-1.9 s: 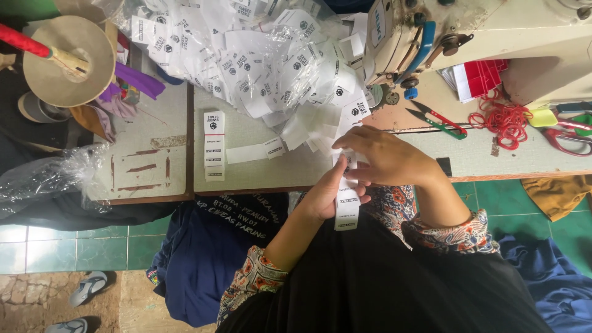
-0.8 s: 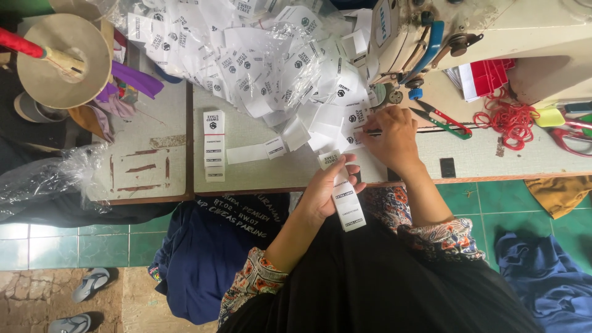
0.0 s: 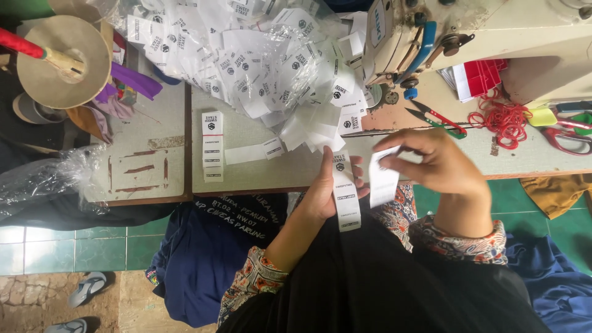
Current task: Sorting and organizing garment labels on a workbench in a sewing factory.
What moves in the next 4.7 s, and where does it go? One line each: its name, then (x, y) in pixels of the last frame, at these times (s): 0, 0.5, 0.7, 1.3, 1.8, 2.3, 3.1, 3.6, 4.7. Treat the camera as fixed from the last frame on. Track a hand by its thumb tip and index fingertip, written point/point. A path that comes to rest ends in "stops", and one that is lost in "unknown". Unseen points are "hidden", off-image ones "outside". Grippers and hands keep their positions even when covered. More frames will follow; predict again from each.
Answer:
stack of white garment labels: (346, 191) (349, 197) (352, 200) (341, 197) (329, 184) (334, 179) (352, 202) (341, 192) (331, 183)
white printed label: (383, 176) (349, 198) (352, 201) hidden hidden hidden hidden hidden hidden
white printed label: hidden hidden hidden hidden (351, 116) (332, 165) (352, 203) hidden hidden
white printed label: hidden hidden hidden hidden hidden hidden hidden (321, 134) (334, 185)
left hand: (327, 148)/(360, 159) (336, 155)/(367, 168) (344, 155)/(369, 173) (339, 155)/(350, 165) (322, 145)/(332, 147) (314, 137)/(339, 135) (361, 174)/(362, 173) (337, 153)/(347, 157) (316, 148)/(323, 149)
right hand: (385, 162)/(375, 153) (347, 161)/(340, 150) (352, 161)/(346, 160) (354, 149)/(353, 135) (367, 118)/(368, 110) (350, 179)/(341, 174) (351, 161)/(345, 155) (333, 118)/(329, 117) (358, 145)/(354, 135)

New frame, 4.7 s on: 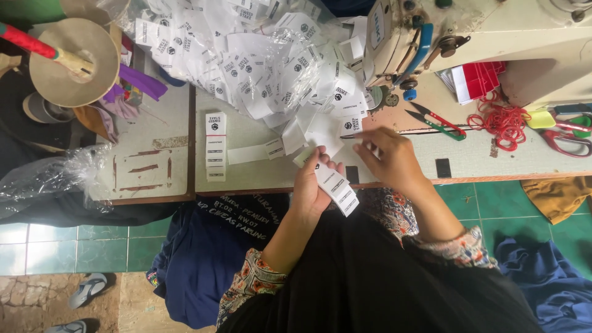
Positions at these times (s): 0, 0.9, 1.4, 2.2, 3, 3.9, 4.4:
stack of white garment labels: (331, 184) (344, 185) (342, 184) (338, 183) (357, 200) (349, 194) (331, 184)
white printed label: hidden (342, 164) (340, 169) (338, 179) (357, 198) hidden hidden
left hand: (317, 150)/(323, 150) (320, 149)/(342, 146) (325, 150)/(336, 146) (328, 143)/(334, 146) (359, 160)/(378, 173) (354, 161)/(370, 177) (318, 147)/(331, 153)
right hand: (357, 146)/(354, 136) (361, 162)/(351, 159) (361, 179)/(357, 175) (354, 192)/(348, 178) (359, 168)/(342, 161) (354, 161)/(339, 149) (338, 143)/(344, 143)

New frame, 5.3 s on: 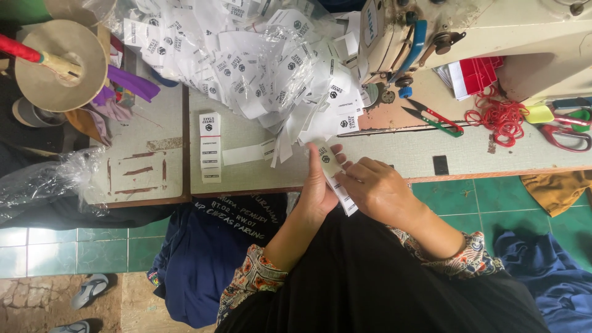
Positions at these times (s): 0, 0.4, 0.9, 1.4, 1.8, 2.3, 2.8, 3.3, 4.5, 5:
stack of white garment labels: (336, 180) (333, 181) (338, 181) (337, 184) (345, 191) (342, 190) (338, 174) (340, 178) (339, 179) (353, 194)
white printed label: hidden (323, 124) (338, 161) (337, 179) hidden hidden hidden hidden hidden hidden
white printed label: hidden hidden hidden hidden hidden hidden (337, 138) (340, 159) (341, 180) hidden
left hand: (308, 147)/(335, 148) (320, 146)/(331, 155) (308, 135)/(344, 138) (319, 147)/(342, 151) (346, 155)/(352, 164) (339, 152)/(345, 162) (332, 137)/(337, 149) (335, 134)/(344, 139) (339, 148)/(345, 146) (365, 168)/(370, 169)
right hand: (343, 177)/(338, 179) (337, 116)/(339, 123) (350, 168)/(347, 173) (345, 186)/(343, 188) (351, 135)/(346, 128) (315, 138)/(309, 135) (352, 133)/(350, 129) (359, 179)/(355, 175) (362, 160)/(359, 150) (351, 161)/(335, 160)

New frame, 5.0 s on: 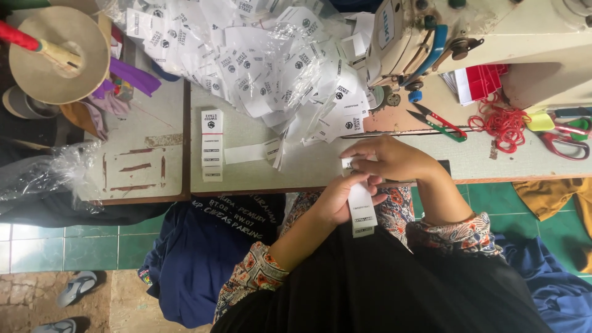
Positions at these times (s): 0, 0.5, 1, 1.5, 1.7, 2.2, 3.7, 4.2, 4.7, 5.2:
stack of white garment labels: (359, 198) (351, 195) (353, 195) (352, 194) (352, 194) (344, 191) (324, 176) (322, 175) (324, 175) (313, 167)
loose bunch of white labels: (331, 116) (320, 111) (317, 115) (317, 120) (309, 107) (313, 107) (333, 116) stops
white printed label: hidden hidden hidden hidden hidden hidden hidden hidden (352, 155) (319, 158)
left hand: (370, 172)/(374, 173) (350, 166)/(352, 169) (355, 164)/(361, 163) (353, 164)/(358, 162) (352, 163)/(358, 161) (350, 163)/(358, 161) (316, 145)/(320, 143) (313, 144)/(319, 141) (315, 142)/(323, 143) (304, 148)/(319, 144)
right hand: (360, 166)/(343, 164) (297, 144)/(287, 141) (319, 138)/(303, 124) (313, 93)/(310, 94) (316, 59)/(314, 59) (340, 110)/(336, 114) (372, 137)/(368, 133) (363, 147)/(352, 136) (354, 141)/(351, 142) (329, 160)/(330, 163)

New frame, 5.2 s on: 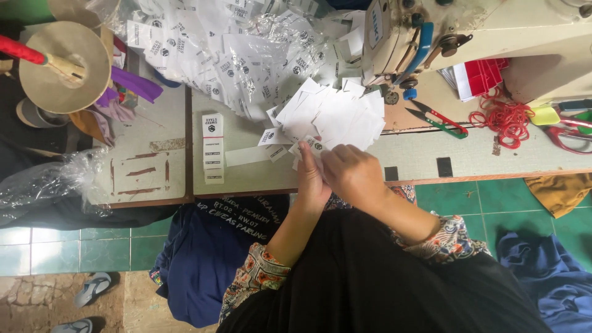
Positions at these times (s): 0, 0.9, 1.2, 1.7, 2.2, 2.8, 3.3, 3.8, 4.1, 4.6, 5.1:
stack of white garment labels: (314, 166) (340, 186) (324, 178) (319, 176) (323, 177) (325, 176) (325, 175) (329, 178) (329, 178) (327, 177) (326, 172)
white printed label: (319, 157) (340, 184) hidden hidden hidden hidden hidden hidden hidden hidden hidden
white printed label: hidden hidden hidden hidden hidden hidden (362, 144) (340, 150) (326, 167) (329, 166) (327, 172)
left hand: (305, 148)/(320, 144) (344, 154)/(349, 155) (318, 147)/(324, 147) (310, 145)/(316, 144) (318, 146)/(325, 145) (320, 145)/(326, 144) (319, 143)/(326, 143) (305, 132)/(337, 134) (296, 131)/(336, 130) (296, 138)/(326, 133) (317, 141)/(323, 140)
right hand: (327, 160)/(329, 162) (334, 144)/(322, 145) (374, 120)/(367, 115) (362, 137)/(348, 128) (360, 137)/(350, 134) (360, 136)/(347, 137) (366, 134)/(365, 135) (360, 143)/(341, 143) (331, 165)/(325, 148) (336, 158)/(335, 136) (347, 149)/(344, 137)

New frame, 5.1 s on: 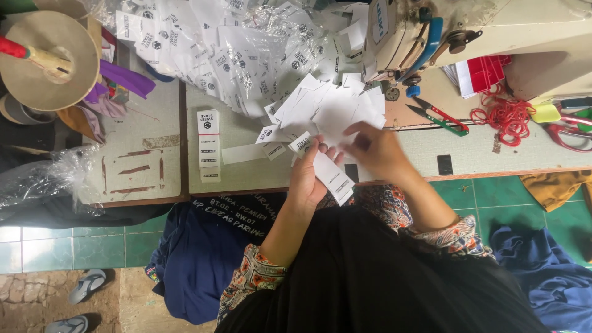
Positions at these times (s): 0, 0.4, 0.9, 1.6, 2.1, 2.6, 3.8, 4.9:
stack of white garment labels: (326, 170) (324, 171) (327, 172) (329, 178) (328, 174) (333, 178) stops
white printed label: hidden hidden hidden (336, 157) (326, 170) (333, 176) hidden hidden
left hand: (316, 139)/(323, 138) (314, 141)/(321, 138) (319, 142)/(326, 140) (305, 130)/(339, 128) (299, 127)/(336, 126) (332, 145)/(340, 149) (325, 146)/(333, 147) (322, 143)/(334, 146)
right hand: (347, 148)/(344, 135) (369, 124)/(359, 116) (361, 127)/(350, 131) (349, 146)/(339, 150) (330, 157)/(319, 128) (340, 146)/(329, 122) (373, 119)/(374, 103) (365, 127)/(360, 133)

